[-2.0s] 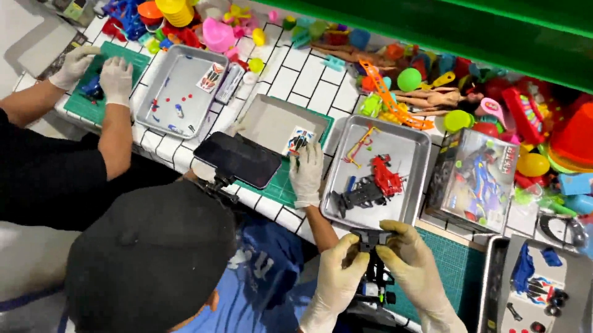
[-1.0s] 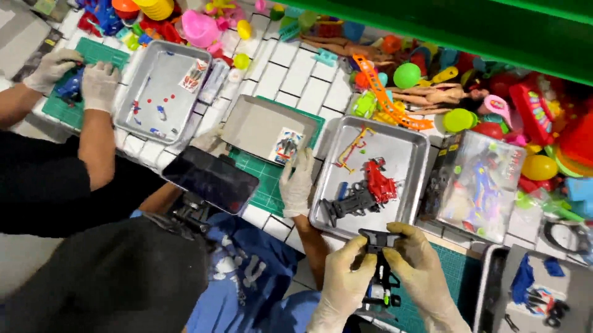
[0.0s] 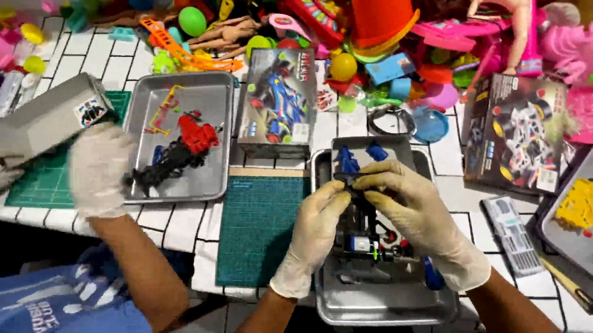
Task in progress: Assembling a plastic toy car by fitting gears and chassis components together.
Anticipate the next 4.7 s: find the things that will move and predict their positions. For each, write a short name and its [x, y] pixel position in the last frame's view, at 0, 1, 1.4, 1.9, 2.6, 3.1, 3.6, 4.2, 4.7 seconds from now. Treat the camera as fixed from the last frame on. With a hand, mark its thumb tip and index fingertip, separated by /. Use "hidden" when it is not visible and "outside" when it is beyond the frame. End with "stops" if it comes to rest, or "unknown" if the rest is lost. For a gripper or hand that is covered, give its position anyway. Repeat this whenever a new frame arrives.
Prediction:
black toy car chassis: [361, 222] [385, 204] [384, 206] [383, 205] [382, 203] [383, 202] [385, 199] [385, 202] [390, 204]
small black plastic gear cover: [355, 186] [387, 170] [385, 172] [382, 173] [384, 168] [388, 167] [396, 171] [385, 176] [392, 179]
left hand: [349, 194]/[356, 182] [377, 174]/[382, 178] [376, 177]/[379, 180] [385, 186]/[387, 173] [369, 172]/[376, 163] [373, 182]/[376, 162] [373, 181]/[379, 165] [376, 180]/[383, 166] [380, 181]/[385, 165]
right hand: [366, 197]/[358, 184] [393, 177]/[393, 164] [394, 180]/[393, 170] [395, 179]/[394, 174] [397, 176]/[394, 173] [403, 174]/[404, 167] [406, 172]/[411, 167] [393, 181]/[391, 181] [402, 179]/[405, 179]

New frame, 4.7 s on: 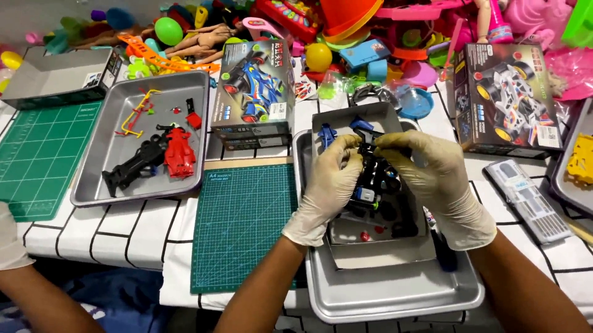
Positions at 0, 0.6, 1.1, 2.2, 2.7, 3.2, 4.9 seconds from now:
small black plastic gear cover: [369, 148] [367, 146] [369, 149] hidden hidden hidden [420, 181]
left hand: [359, 157]/[363, 140] [358, 156]/[363, 141] [359, 154]/[365, 141] [353, 154]/[354, 148] [359, 158]/[360, 148] [357, 158]/[358, 154] [376, 125]/[373, 126]
right hand: [379, 147]/[382, 146] [380, 143]/[379, 144] [378, 144]/[376, 144] [375, 157]/[378, 145] [378, 154]/[377, 148] [373, 156]/[374, 153] [420, 195]/[420, 181]

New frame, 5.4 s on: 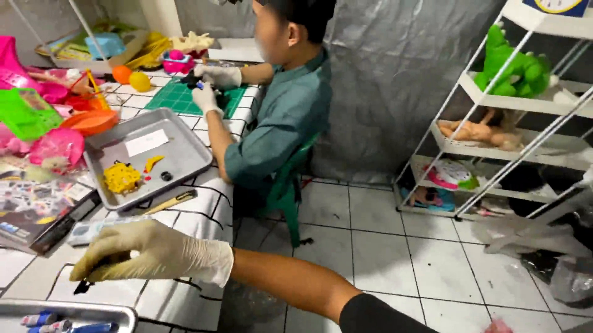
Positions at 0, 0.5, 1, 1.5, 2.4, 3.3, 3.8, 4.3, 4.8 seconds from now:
small black plastic gear cover: [82, 286] [41, 294] outside outside outside outside outside outside outside
right hand: [93, 280]/[77, 273] [46, 284]/[33, 272] outside outside outside outside outside outside outside

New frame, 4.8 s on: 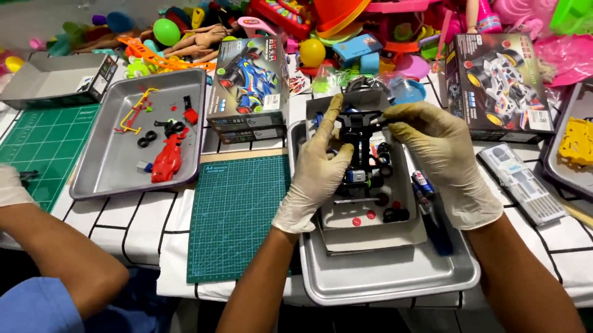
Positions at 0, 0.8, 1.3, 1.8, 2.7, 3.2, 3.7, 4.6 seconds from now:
black toy car chassis: [359, 154] [363, 161] [364, 164] [361, 164] [365, 165] [364, 166] stops
small black plastic gear cover: [381, 123] [367, 133] [364, 136] [365, 136] [366, 137] [365, 140] stops
left hand: [346, 146]/[335, 94] [356, 151]/[345, 103] [358, 137]/[355, 106] [350, 141]/[351, 115] [352, 141]/[352, 116] [350, 142]/[351, 117] [349, 140]/[349, 117] [353, 143]/[353, 120]
right hand: [385, 122]/[389, 111] [365, 140]/[370, 123] [364, 141]/[367, 129] [374, 136]/[378, 130] [378, 131]/[382, 125] [375, 136]/[381, 130] [372, 135]/[382, 129] [369, 137]/[375, 138]

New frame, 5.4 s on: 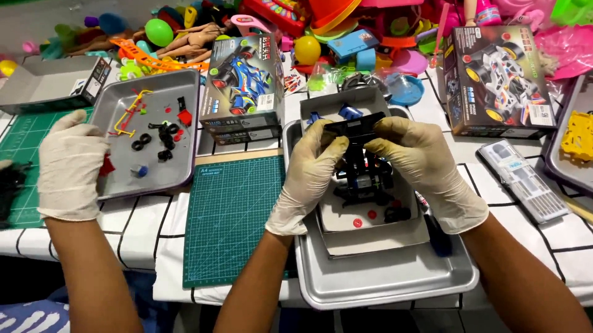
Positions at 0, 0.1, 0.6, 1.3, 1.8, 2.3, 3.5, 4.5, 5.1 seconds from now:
black toy car chassis: [359, 162] [359, 162] [361, 163] [357, 160] [359, 159] [359, 159] [319, 131] [318, 131] [345, 134]
blue and white AA battery: hidden hidden hidden hidden hidden hidden hidden [429, 140] [365, 117]
left hand: [351, 138]/[348, 131] [353, 137]/[348, 132] [357, 136]/[352, 129] [352, 133]/[347, 129] [359, 142]/[353, 137] [353, 147]/[352, 140] [306, 121]/[300, 110] [294, 115]/[296, 103] [330, 127]/[328, 112]
right hand: [362, 143]/[368, 136] [362, 141]/[369, 133] [367, 142]/[373, 138] [356, 151]/[362, 134] [359, 148]/[361, 133] [350, 149]/[356, 137] [387, 144]/[378, 138] [424, 148]/[444, 128] [356, 128]/[370, 97]

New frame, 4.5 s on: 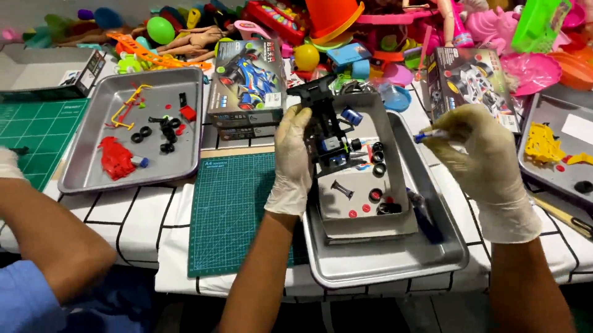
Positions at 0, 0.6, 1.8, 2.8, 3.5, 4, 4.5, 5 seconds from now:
black toy car chassis: [327, 128] [354, 129] [346, 123] [350, 126] [348, 132] [349, 130] [341, 132] [339, 138]
blue and white AA battery: [429, 136] [378, 112] [353, 126] [355, 126] [363, 125] [367, 121] [361, 127] [355, 133]
left hand: [307, 111]/[307, 101] [341, 123]/[339, 109] [344, 123]/[337, 104] [350, 129]/[343, 115] [338, 124]/[334, 111] [343, 126]/[338, 114] [330, 126]/[327, 110] [324, 127]/[324, 119]
right hand: [424, 144]/[443, 125] [369, 122]/[384, 94] [353, 134]/[371, 130] [358, 129]/[362, 125] [367, 129]/[372, 119] [362, 125]/[366, 118] [355, 130]/[358, 121] [350, 140]/[352, 129]

